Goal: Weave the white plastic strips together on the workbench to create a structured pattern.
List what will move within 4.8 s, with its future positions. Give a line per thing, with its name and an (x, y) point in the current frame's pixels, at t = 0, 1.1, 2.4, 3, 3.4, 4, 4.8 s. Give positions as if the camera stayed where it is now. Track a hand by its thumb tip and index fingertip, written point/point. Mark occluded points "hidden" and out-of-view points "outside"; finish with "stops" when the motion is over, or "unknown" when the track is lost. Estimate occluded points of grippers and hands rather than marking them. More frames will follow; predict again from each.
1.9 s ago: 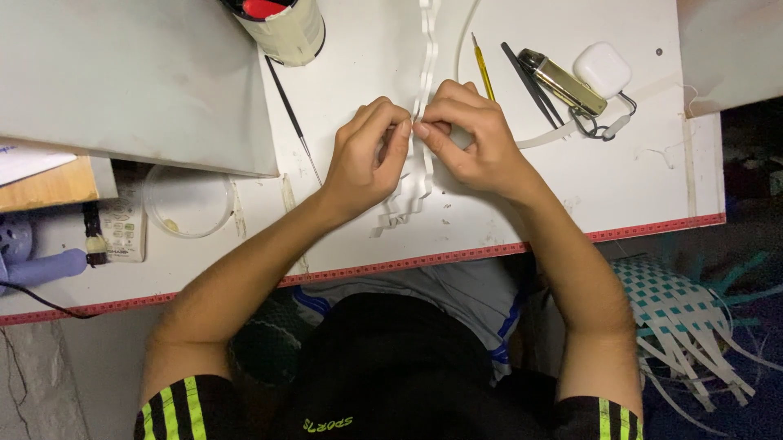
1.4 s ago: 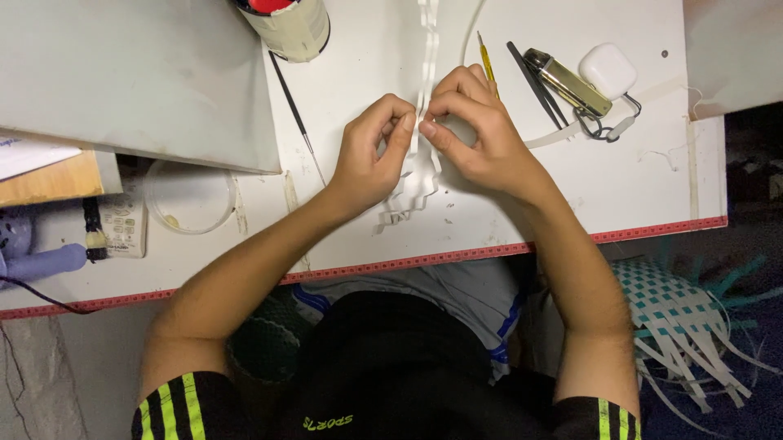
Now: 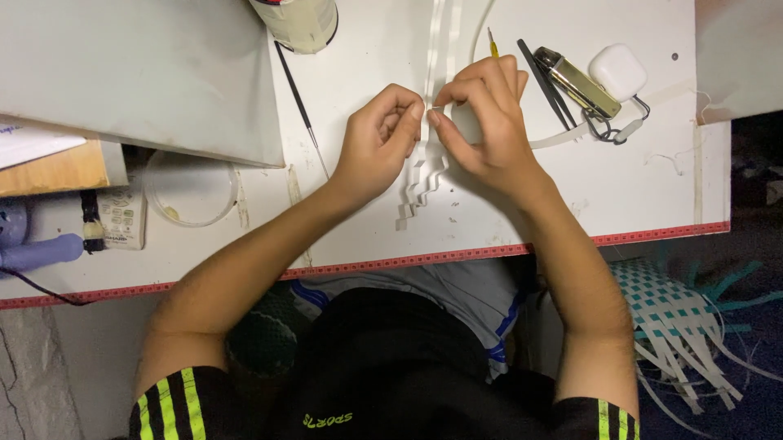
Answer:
left hand: (419, 107)/(421, 123) (422, 113)/(421, 123) (423, 110)/(421, 121) (421, 116)/(421, 130) (425, 122)/(423, 138) (426, 117)/(428, 136) (430, 124)/(426, 141)
right hand: (430, 112)/(439, 102) (433, 110)/(441, 122) (431, 118)/(441, 130) (433, 118)/(439, 127) (432, 122)/(442, 133) (434, 117)/(445, 129) (433, 126)/(445, 142)

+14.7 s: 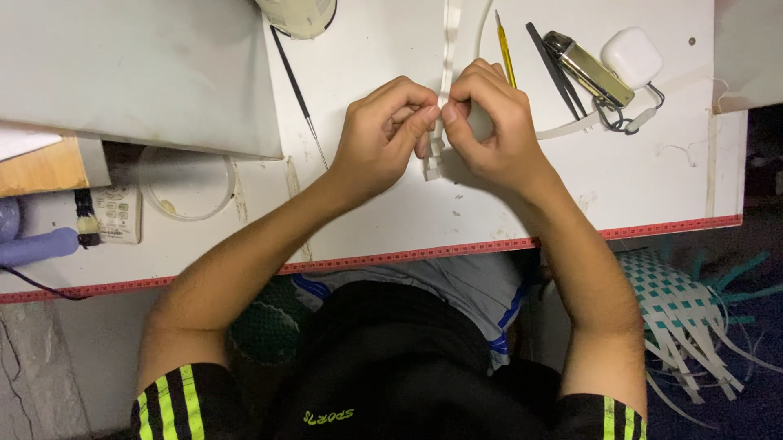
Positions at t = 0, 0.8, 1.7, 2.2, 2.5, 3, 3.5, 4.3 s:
right hand: (443, 103)/(457, 116) (436, 115)/(453, 127) (439, 113)/(455, 124) (437, 114)/(453, 129) (444, 113)/(456, 125) (437, 114)/(449, 131) (442, 112)/(455, 123) (437, 121)/(461, 142)

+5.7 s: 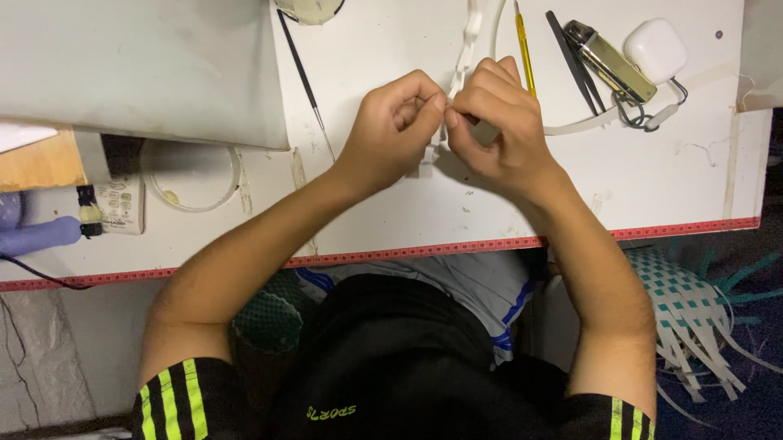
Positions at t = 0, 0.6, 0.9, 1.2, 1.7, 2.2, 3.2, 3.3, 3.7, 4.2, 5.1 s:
white zigzag-folded plastic strip: (459, 79) (464, 76) (466, 75) (462, 76) (462, 77) (463, 77) (461, 78) (463, 76) (467, 75) (472, 74) (485, 73)
left hand: (443, 102)/(441, 122) (452, 102)/(455, 112) (450, 103)/(449, 118) (450, 107)/(444, 123) (447, 100)/(450, 114) (450, 108)/(446, 127) (448, 111)/(442, 134) (446, 109)/(443, 133) (453, 107)/(450, 130) (451, 111)/(444, 133) (458, 110)/(454, 128)
right hand: (446, 107)/(455, 123) (463, 96)/(473, 111) (459, 103)/(471, 119) (456, 110)/(463, 123) (455, 101)/(463, 118) (463, 102)/(473, 114) (452, 112)/(465, 130) (450, 111)/(459, 128) (463, 97)/(475, 115) (455, 111)/(470, 130) (467, 102)/(479, 119)

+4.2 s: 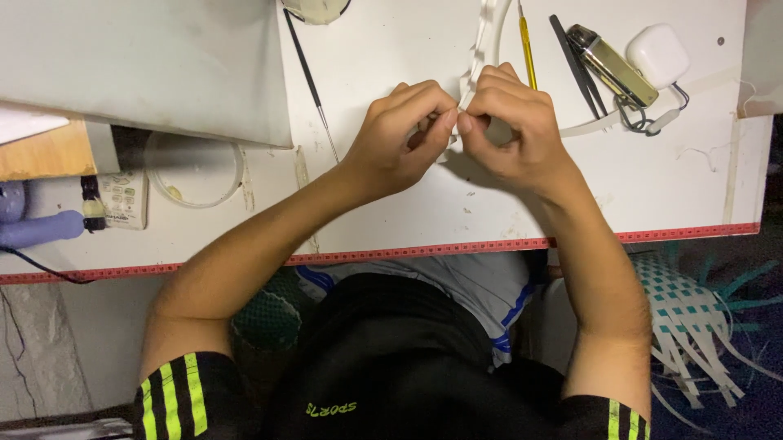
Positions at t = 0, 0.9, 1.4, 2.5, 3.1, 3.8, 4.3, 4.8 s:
white zigzag-folded plastic strip: (473, 76) (487, 75) (493, 76) (477, 79) (476, 78) (465, 78) (500, 64) (493, 24)
left hand: (452, 112)/(445, 134) (459, 112)/(455, 129) (447, 111)/(450, 124) (446, 110)/(436, 131) (456, 109)/(455, 121) (447, 101)/(447, 121) (454, 107)/(456, 108) (458, 112)/(463, 109)
right hand: (456, 113)/(471, 131) (468, 104)/(480, 121) (460, 111)/(467, 127) (452, 112)/(464, 135) (470, 102)/(482, 122) (452, 109)/(471, 129) (473, 101)/(478, 121) (476, 88)/(478, 113)

